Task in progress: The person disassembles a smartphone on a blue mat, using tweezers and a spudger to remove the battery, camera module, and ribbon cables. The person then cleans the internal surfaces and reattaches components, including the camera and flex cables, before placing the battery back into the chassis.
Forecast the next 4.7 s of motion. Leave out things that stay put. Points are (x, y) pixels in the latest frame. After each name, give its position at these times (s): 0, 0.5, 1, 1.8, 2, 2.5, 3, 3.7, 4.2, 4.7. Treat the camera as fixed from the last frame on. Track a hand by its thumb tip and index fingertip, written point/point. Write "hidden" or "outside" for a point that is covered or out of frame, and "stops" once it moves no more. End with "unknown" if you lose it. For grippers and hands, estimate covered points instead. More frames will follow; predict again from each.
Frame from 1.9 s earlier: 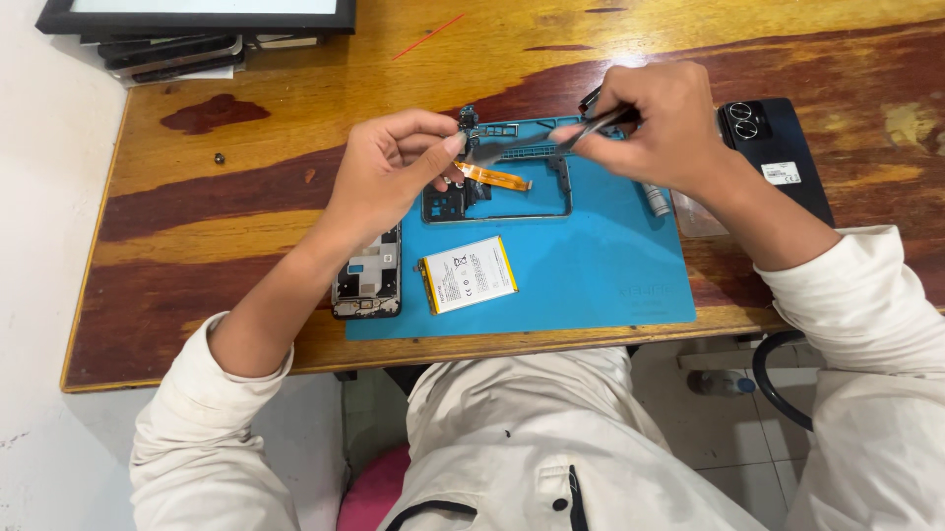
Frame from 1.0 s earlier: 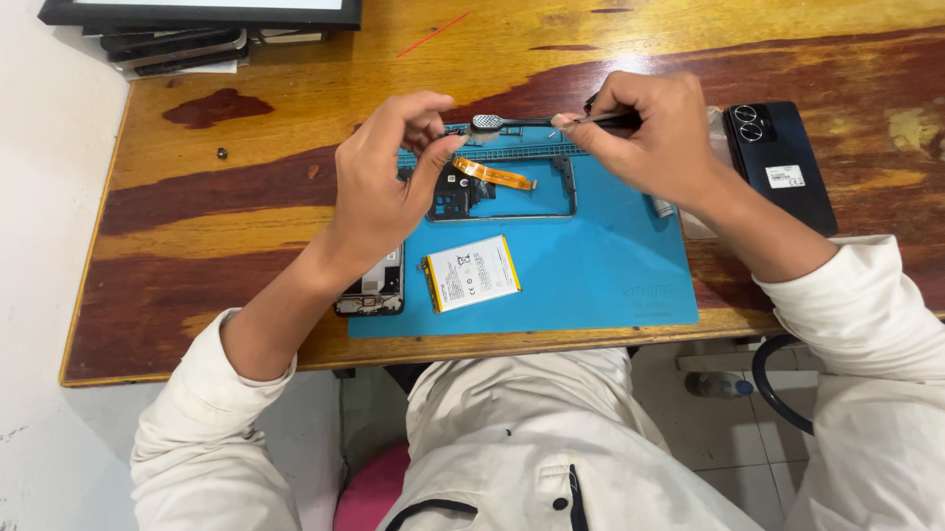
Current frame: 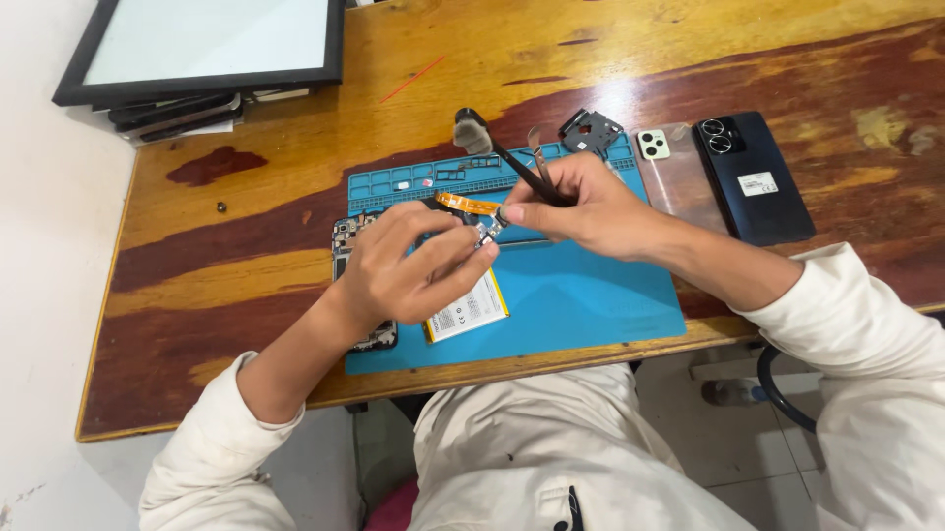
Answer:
small black circuit board: (490, 227) (493, 221) (465, 185) (447, 175) (440, 171) (443, 179) (443, 178) (430, 176) stops
black-handled cleaning brush: (517, 165) (507, 164) (542, 136) (519, 165) (517, 178) (519, 177) (520, 176) (523, 194) (525, 185) (523, 179)
flat metal spudger: (545, 173) (547, 174) (570, 136) (559, 165) (556, 173) (561, 172) (560, 173) (574, 182) stops
left hand: (479, 249)/(489, 242) (480, 223)/(490, 204) (453, 197)/(460, 178) (433, 181)/(442, 163) (429, 179)/(437, 162) (429, 186)/(444, 167) (430, 183)/(443, 165) (421, 180)/(433, 163) stops
right hand: (512, 212)/(510, 221) (512, 210)/(511, 216) (547, 144)/(573, 170) (528, 178)/(553, 189) (528, 187)/(553, 190) (532, 191)/(556, 191) (529, 188)/(557, 194) (535, 201)/(560, 198) (534, 194)/(564, 191) (529, 189)/(562, 179)

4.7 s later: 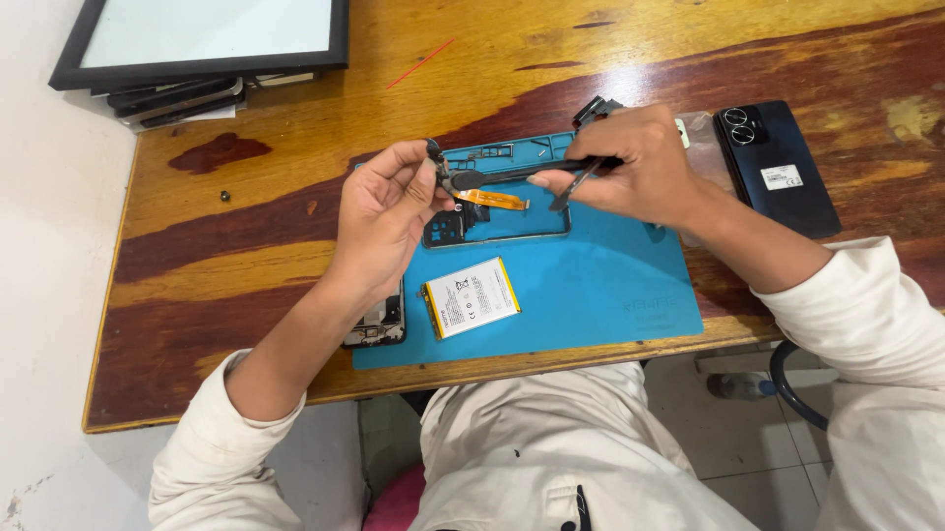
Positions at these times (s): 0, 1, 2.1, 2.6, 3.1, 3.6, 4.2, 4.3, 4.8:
black-handled cleaning brush: (534, 170) (531, 169) (526, 181) (526, 178) (524, 182) (522, 178) (517, 183) (515, 182) (523, 174)
flat metal spudger: (585, 174) (587, 174) (583, 197) (582, 197) (576, 200) (573, 203) (565, 211) (564, 212) (579, 206)
right hand: (541, 180)/(575, 170) (540, 179)/(576, 170) (539, 195)/(581, 172) (537, 193)/(583, 167) (534, 198)/(575, 174) (539, 182)/(593, 166) (523, 192)/(575, 174) (524, 188)/(577, 170) (533, 189)/(585, 172)

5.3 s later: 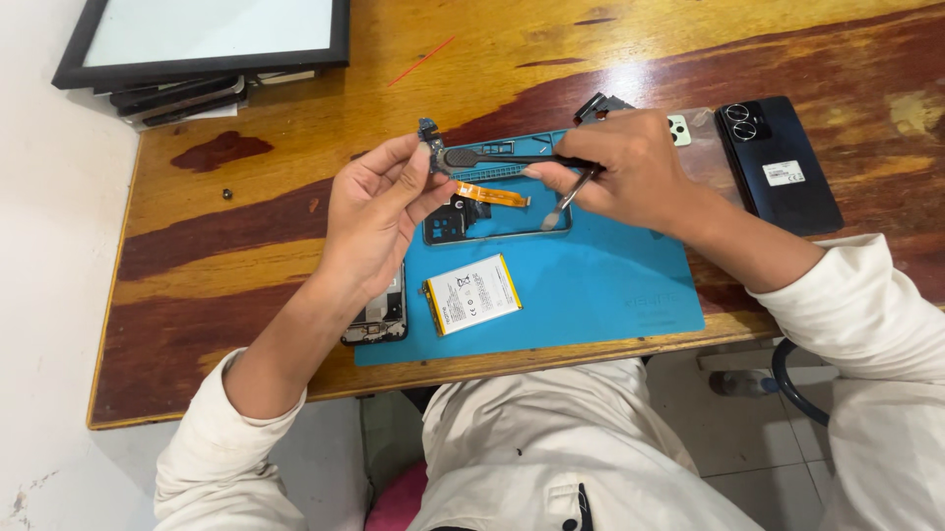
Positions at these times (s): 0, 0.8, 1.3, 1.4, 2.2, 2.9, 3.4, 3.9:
small black circuit board: (433, 145) (439, 150) (441, 153) (440, 152) (417, 135) (473, 241) (484, 281) (484, 281)
black-handled cleaning brush: (524, 158) (525, 160) (523, 165) (524, 165) (534, 168) (552, 158) (553, 155) (548, 133)
flat metal spudger: (579, 183) (582, 171) (583, 182) (585, 183) (569, 169) (559, 159) (560, 155) (567, 139)
black and silver phone chassis: (375, 280) (375, 280) (375, 280) (375, 280) (375, 280) (375, 280) (375, 280) (374, 242)
left hand: (422, 155)/(437, 144) (427, 157)/(442, 145) (432, 162)/(446, 148) (431, 163)/(446, 149) (413, 145)/(423, 131) (478, 235)/(488, 222) (423, 209)/(351, 169) (408, 177)/(389, 131)
right hand: (532, 175)/(565, 166) (538, 159)/(531, 182) (533, 175)/(531, 175) (534, 176)/(530, 167) (539, 158)/(542, 202) (552, 172)/(575, 154) (547, 168)/(575, 155) (547, 140)/(571, 134)

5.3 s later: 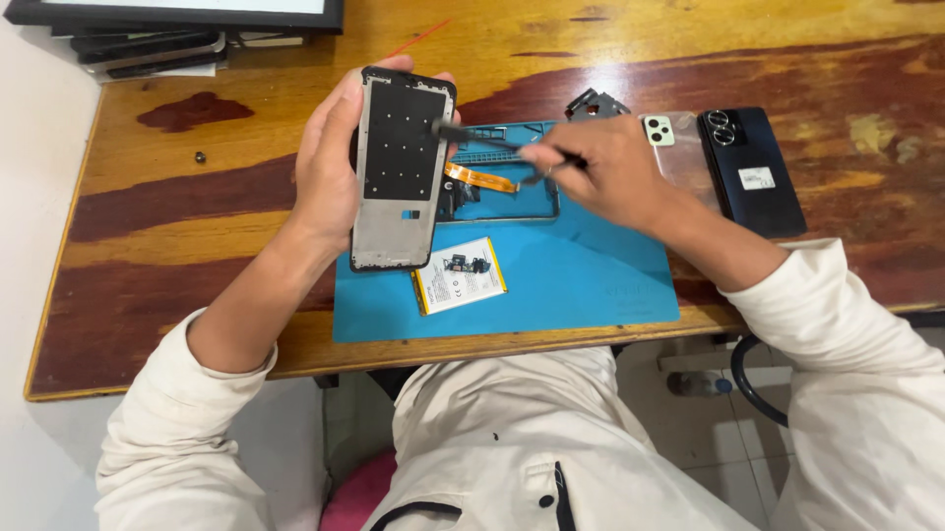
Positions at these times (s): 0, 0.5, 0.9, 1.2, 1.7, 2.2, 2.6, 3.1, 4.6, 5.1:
black-handled cleaning brush: (509, 146) (484, 222) (470, 248) (534, 146) (543, 181) stops
flat metal spudger: (543, 171) (524, 234) (509, 260) (559, 156) (537, 160) (506, 168) (479, 170) (479, 169) (484, 166) (501, 173)
black and silver phone chassis: (402, 170) (355, 137) (404, 170) (386, 157) (416, 181) (434, 202) (436, 204) (437, 206) (430, 203) (413, 211)
left hand: (351, 80)/(409, 61) (281, 57)/(325, 24) (339, 85)/(383, 62) (326, 73)/(379, 51) (362, 90)/(432, 76) (380, 100)/(473, 103) (381, 102)/(471, 107) (385, 103)/(471, 110) (389, 101)/(467, 106) (383, 97)/(476, 132)
right hand: (525, 159)/(545, 162) (498, 232)/(511, 224) (486, 256)/(519, 248) (526, 151)/(554, 152) (528, 176)/(538, 152) (510, 204)/(505, 182) (508, 197)/(490, 176) (512, 204)/(483, 175) (510, 204)/(486, 174) (528, 205)/(491, 180)

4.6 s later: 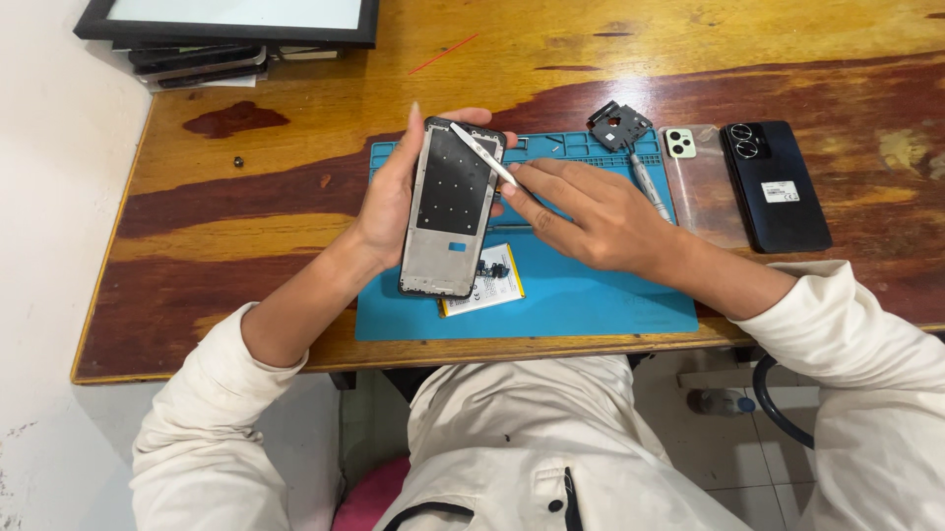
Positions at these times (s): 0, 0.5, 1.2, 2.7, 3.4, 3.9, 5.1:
flat metal spudger: (505, 174) (521, 181) (514, 202) (494, 278) (493, 289) (474, 301) (565, 222)
black and silver phone chassis: (452, 208) (435, 216) (445, 225) (445, 195) (445, 205) (449, 206) (466, 226)
left hand: (416, 110)/(490, 116) (410, 106)/(498, 141) (406, 115)/(507, 149) (379, 105)/(465, 110) (380, 114)/(464, 118) (380, 122)/(457, 114) (438, 135)/(502, 135)
right hand: (529, 212)/(507, 182) (547, 213)/(511, 188) (536, 232)/(503, 207) (533, 296)/(487, 293) (529, 306)/(486, 301) (501, 328)/(469, 307) (535, 195)/(517, 168)

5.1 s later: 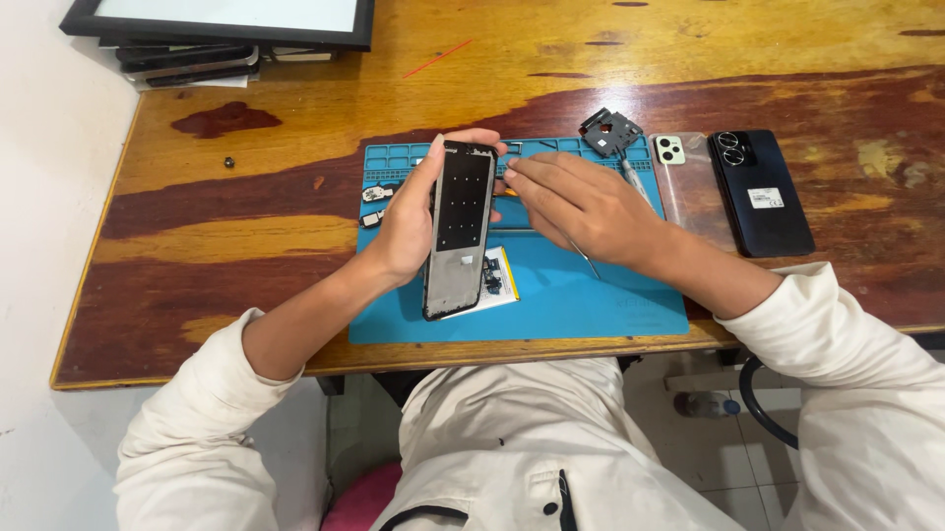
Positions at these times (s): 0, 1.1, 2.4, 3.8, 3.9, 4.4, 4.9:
flat metal spudger: (558, 226) (550, 222) (495, 205) (492, 230) (493, 218) (490, 245) (488, 256)
black and silver phone chassis: (459, 229) (454, 227) (412, 208) (411, 202) stops
left hand: (432, 138)/(496, 139) (432, 151)/(486, 135) (392, 142)/(435, 112) (380, 125)/(436, 114) (380, 125)/(437, 112) (379, 125)/(435, 110) (372, 118)/(434, 108)
right hand: (528, 199)/(511, 172) (535, 205)/(511, 163) (489, 180)/(467, 138) (479, 215)/(446, 175) (481, 206)/(449, 164) (483, 231)/(446, 192) (478, 252)/(441, 216)

